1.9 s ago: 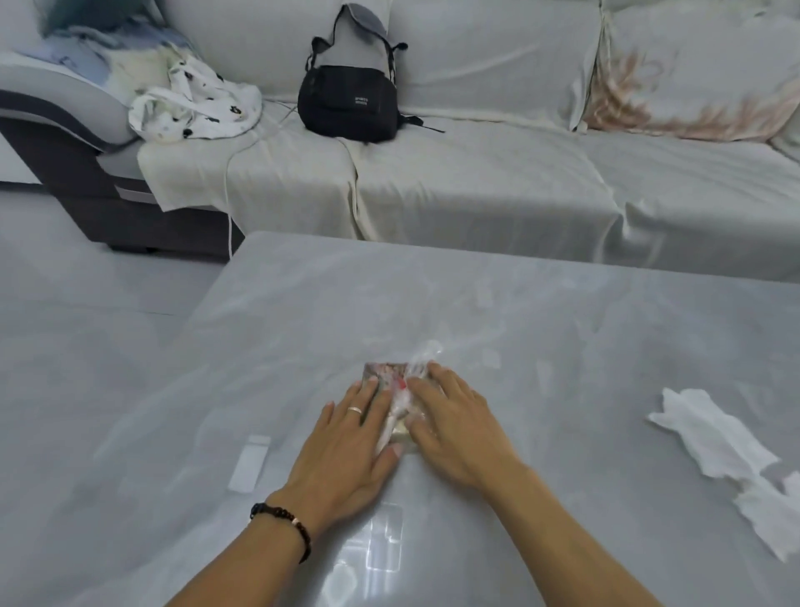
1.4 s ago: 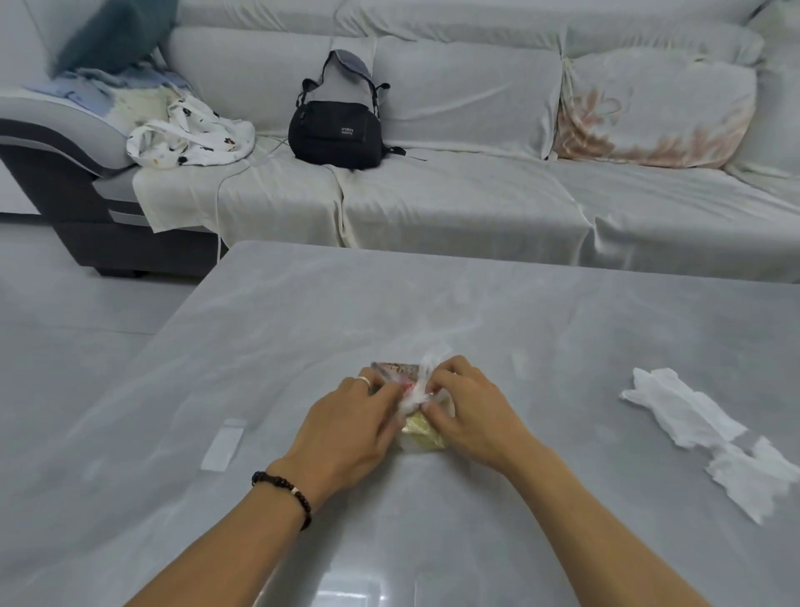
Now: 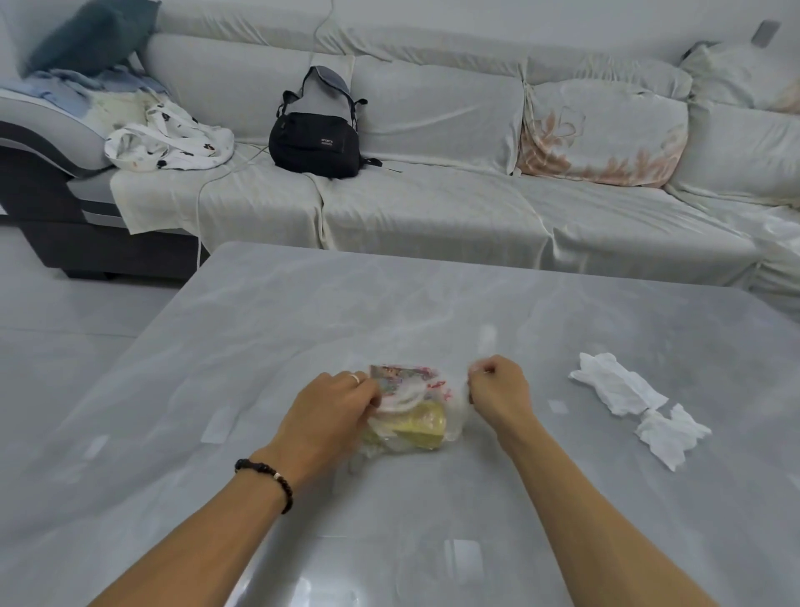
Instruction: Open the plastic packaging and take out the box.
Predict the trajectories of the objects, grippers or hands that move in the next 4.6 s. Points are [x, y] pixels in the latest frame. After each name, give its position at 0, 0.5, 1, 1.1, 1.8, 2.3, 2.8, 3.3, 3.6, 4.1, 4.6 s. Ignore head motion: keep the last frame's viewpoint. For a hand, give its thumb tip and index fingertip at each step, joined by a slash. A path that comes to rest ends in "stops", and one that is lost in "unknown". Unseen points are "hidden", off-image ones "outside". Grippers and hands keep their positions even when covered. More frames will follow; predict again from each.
clear plastic bag with red print: [410, 408] [402, 428] [403, 415] [401, 418] [404, 432] [398, 439] [324, 375] [281, 337] stops
yellow printed box lid: [409, 409] [409, 409] [409, 409] [396, 403] [401, 405] [394, 389] [397, 340] [388, 381] [378, 417] [367, 411] [355, 399]
cardboard box tray: hidden hidden hidden hidden [397, 405] [388, 390] [391, 342] [379, 383] [366, 421] [352, 417] [332, 413]
left hand: [359, 420]/[371, 411] [366, 462]/[378, 446] [393, 425]/[386, 404] [391, 432]/[389, 383] [409, 454]/[387, 358] [396, 435]/[363, 353] [363, 419]/[367, 390] [356, 393]/[344, 350] [380, 461]/[348, 370] [368, 449]/[349, 379] [355, 424]/[335, 373]
right hand: [476, 377]/[466, 373] [423, 416]/[421, 414] [411, 423]/[415, 418] [402, 412]/[409, 394] [395, 392]/[415, 380] [394, 370]/[400, 377] [420, 329]/[426, 336] [410, 362]/[413, 363] [399, 401]/[412, 383] [383, 445]/[375, 392] [361, 439]/[364, 374]

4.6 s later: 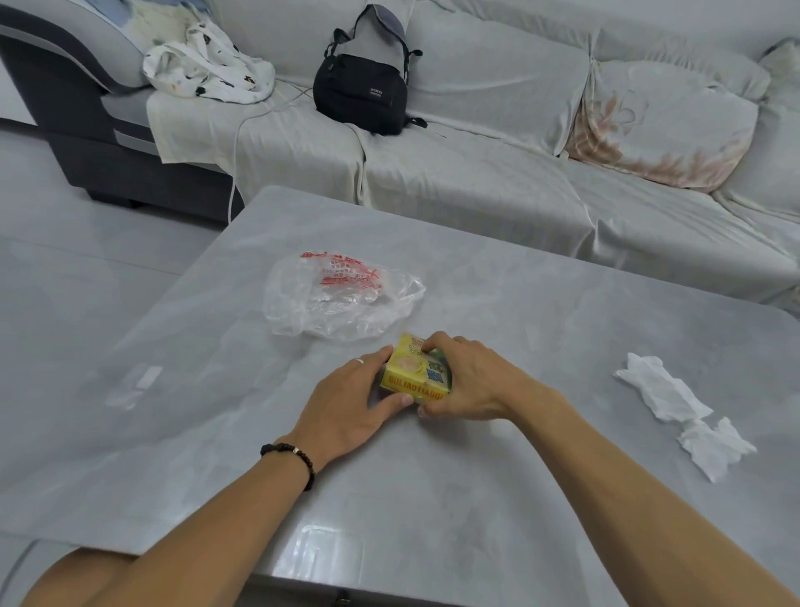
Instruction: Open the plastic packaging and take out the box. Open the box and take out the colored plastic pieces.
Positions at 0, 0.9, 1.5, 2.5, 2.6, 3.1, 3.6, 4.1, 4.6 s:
yellow printed box lid: [419, 368] [417, 355] [484, 331] [376, 294] stops
folded off-white sheet: hidden [409, 368] [409, 368] [409, 368] [409, 368] [414, 375] [531, 353] [517, 370] [517, 370]
left hand: [410, 392]/[390, 338] [413, 405]/[373, 320] [437, 419]/[412, 336] [395, 420]/[385, 332] [409, 425]/[394, 331] [426, 431]/[396, 324] [444, 419]/[414, 333] [422, 382]/[430, 347] [410, 366]/[419, 353]
right hand: [416, 408]/[420, 343] [412, 378]/[431, 337] [525, 308]/[513, 339] [422, 310]/[420, 320] [431, 326]/[433, 343] [434, 361]/[431, 365] [572, 335]/[568, 329] [456, 357]/[458, 332] [411, 376]/[405, 351]

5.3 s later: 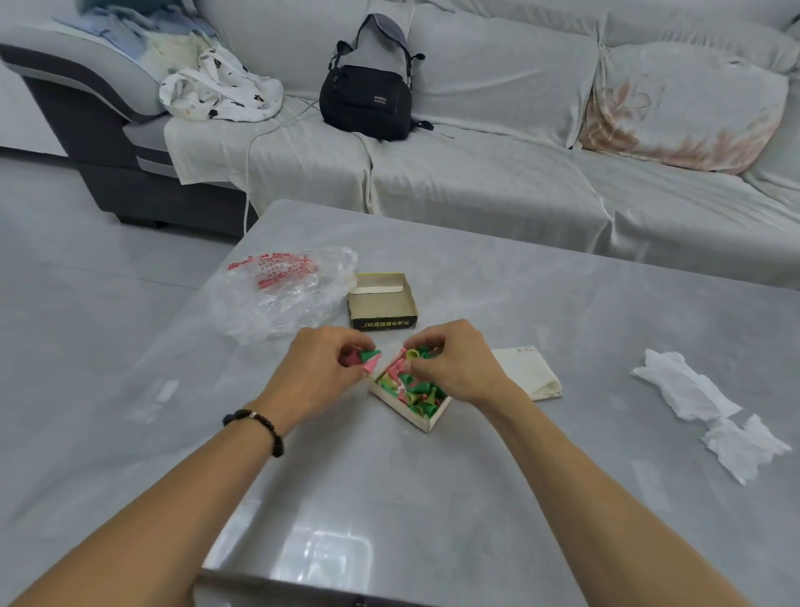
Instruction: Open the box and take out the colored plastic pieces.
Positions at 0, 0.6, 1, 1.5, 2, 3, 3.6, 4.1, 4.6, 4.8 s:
bunch of colored plastic pieces: [394, 370] [278, 396] [311, 389] [311, 389] [311, 389] [285, 416] [316, 383] stops
left hand: [369, 366]/[375, 345] [284, 388]/[295, 372] [362, 369]/[366, 333] [426, 383]/[427, 368] [424, 376]/[429, 369] [316, 415]/[322, 390] [420, 371]/[435, 354] [424, 355]/[431, 352] [402, 349]/[405, 336] [360, 368]/[366, 357]
right hand: [406, 363]/[403, 345] [320, 411]/[310, 351] [416, 366]/[414, 342] [433, 382]/[429, 351] [442, 362]/[428, 354] [342, 407]/[336, 367] [432, 386]/[437, 359] [444, 363]/[432, 349] [442, 357]/[438, 365] [423, 354]/[422, 356]

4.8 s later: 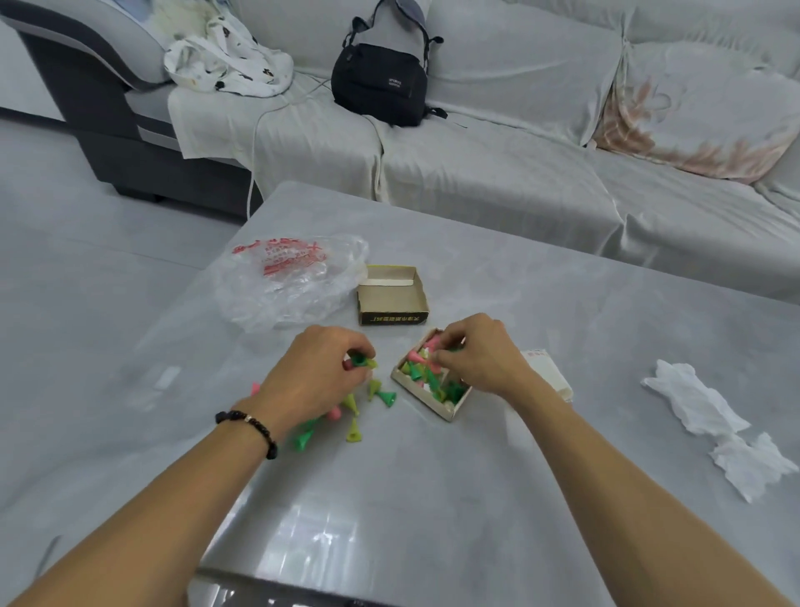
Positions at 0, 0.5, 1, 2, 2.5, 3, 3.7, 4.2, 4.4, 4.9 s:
bunch of colored plastic pieces: [335, 403] [319, 411] [325, 401] [325, 401] [325, 401] [320, 391] [339, 387] stops
small white printed slip: [439, 371] [439, 371] [439, 371] [439, 371] [439, 371] [439, 371] [439, 371] [439, 371] [439, 371] [439, 355]
left hand: [369, 365]/[376, 354] [336, 401]/[337, 383] [412, 361]/[419, 340] [427, 357]/[439, 348] [371, 354]/[379, 344] [308, 373]/[326, 363] [427, 370]/[439, 357] [422, 359]/[419, 363] [417, 356]/[422, 367] [419, 354]/[424, 351]
right hand: [434, 354]/[433, 356] [342, 412]/[343, 380] [469, 356]/[457, 350] [433, 373]/[442, 352] [427, 343]/[426, 345] [349, 368]/[332, 334] [429, 377]/[442, 347] [431, 377]/[437, 347] [435, 372]/[444, 355] [443, 355]/[440, 357]

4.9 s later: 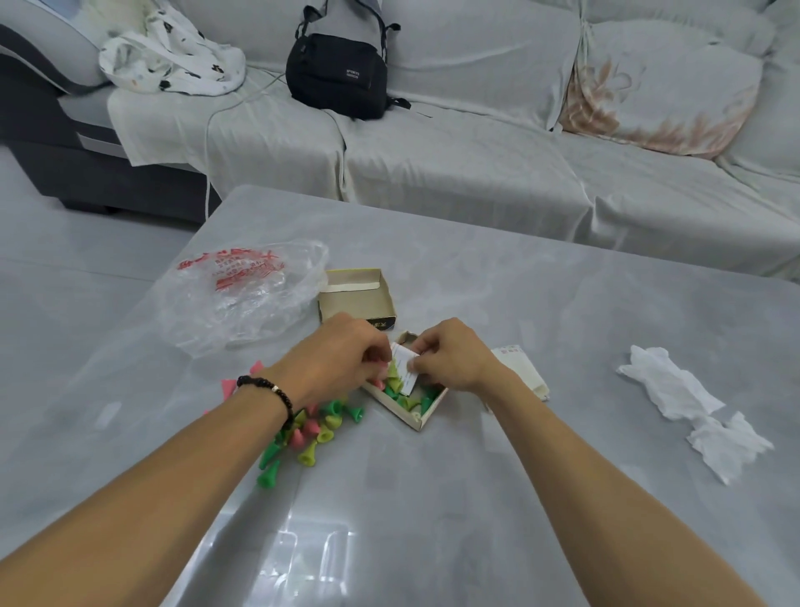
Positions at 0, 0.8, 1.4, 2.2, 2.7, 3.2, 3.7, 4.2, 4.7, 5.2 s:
bunch of colored plastic pieces: [300, 423] [300, 423] [300, 423] [300, 423] [300, 423] [274, 428] [290, 412] stops
small white printed slip: [404, 365] [299, 392] stops
left hand: [385, 364]/[390, 360] [278, 382]/[290, 356] [402, 371]/[411, 361] [404, 362]/[420, 365] [295, 367]/[299, 360] [284, 386]/[297, 368] [405, 371]/[416, 366] [405, 368]/[412, 366] [409, 366]/[415, 359] [355, 357]/[358, 346]
right hand: [412, 362]/[408, 365] [336, 341]/[336, 332] [417, 399]/[426, 381] [442, 364]/[429, 360] [345, 361]/[337, 350] [359, 375]/[328, 345] [428, 400]/[420, 377] [423, 387]/[426, 379] [438, 381]/[429, 363] [423, 378]/[424, 384]

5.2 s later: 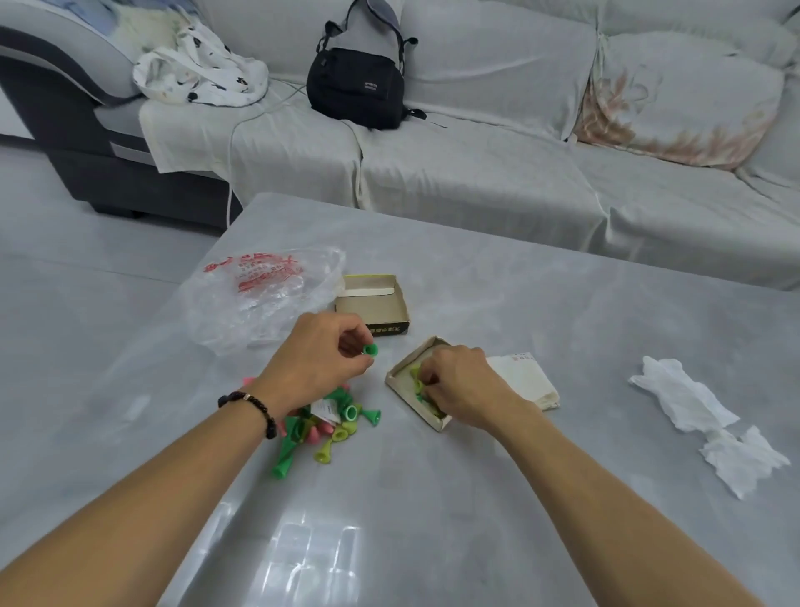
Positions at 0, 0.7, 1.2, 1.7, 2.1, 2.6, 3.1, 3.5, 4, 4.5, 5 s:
folded off-white sheet: [522, 380] [522, 380] [522, 380] [522, 380] [522, 380] [522, 380] [522, 380] [522, 380] [522, 380] [506, 381] [514, 401]
bunch of colored plastic pieces: [315, 421] [283, 427] [305, 420] stops
left hand: [370, 359]/[373, 349] [262, 454]/[271, 443] [358, 386]/[361, 366] [409, 368]/[426, 375] [406, 359]/[421, 357] [383, 366]/[394, 353] [347, 396]/[356, 380] [306, 454]/[313, 438] [329, 447]/[327, 421] [461, 404]/[491, 374] [531, 396]/[525, 358]
right hand: [435, 381]/[436, 388] [320, 448]/[321, 425] [435, 379]/[427, 358] [448, 391]/[440, 378] [437, 402]/[421, 375] [431, 388]/[411, 381] [438, 384]/[424, 381] [379, 408]/[362, 398] [378, 413]/[376, 397] [544, 413]/[530, 369] [557, 391]/[561, 405]

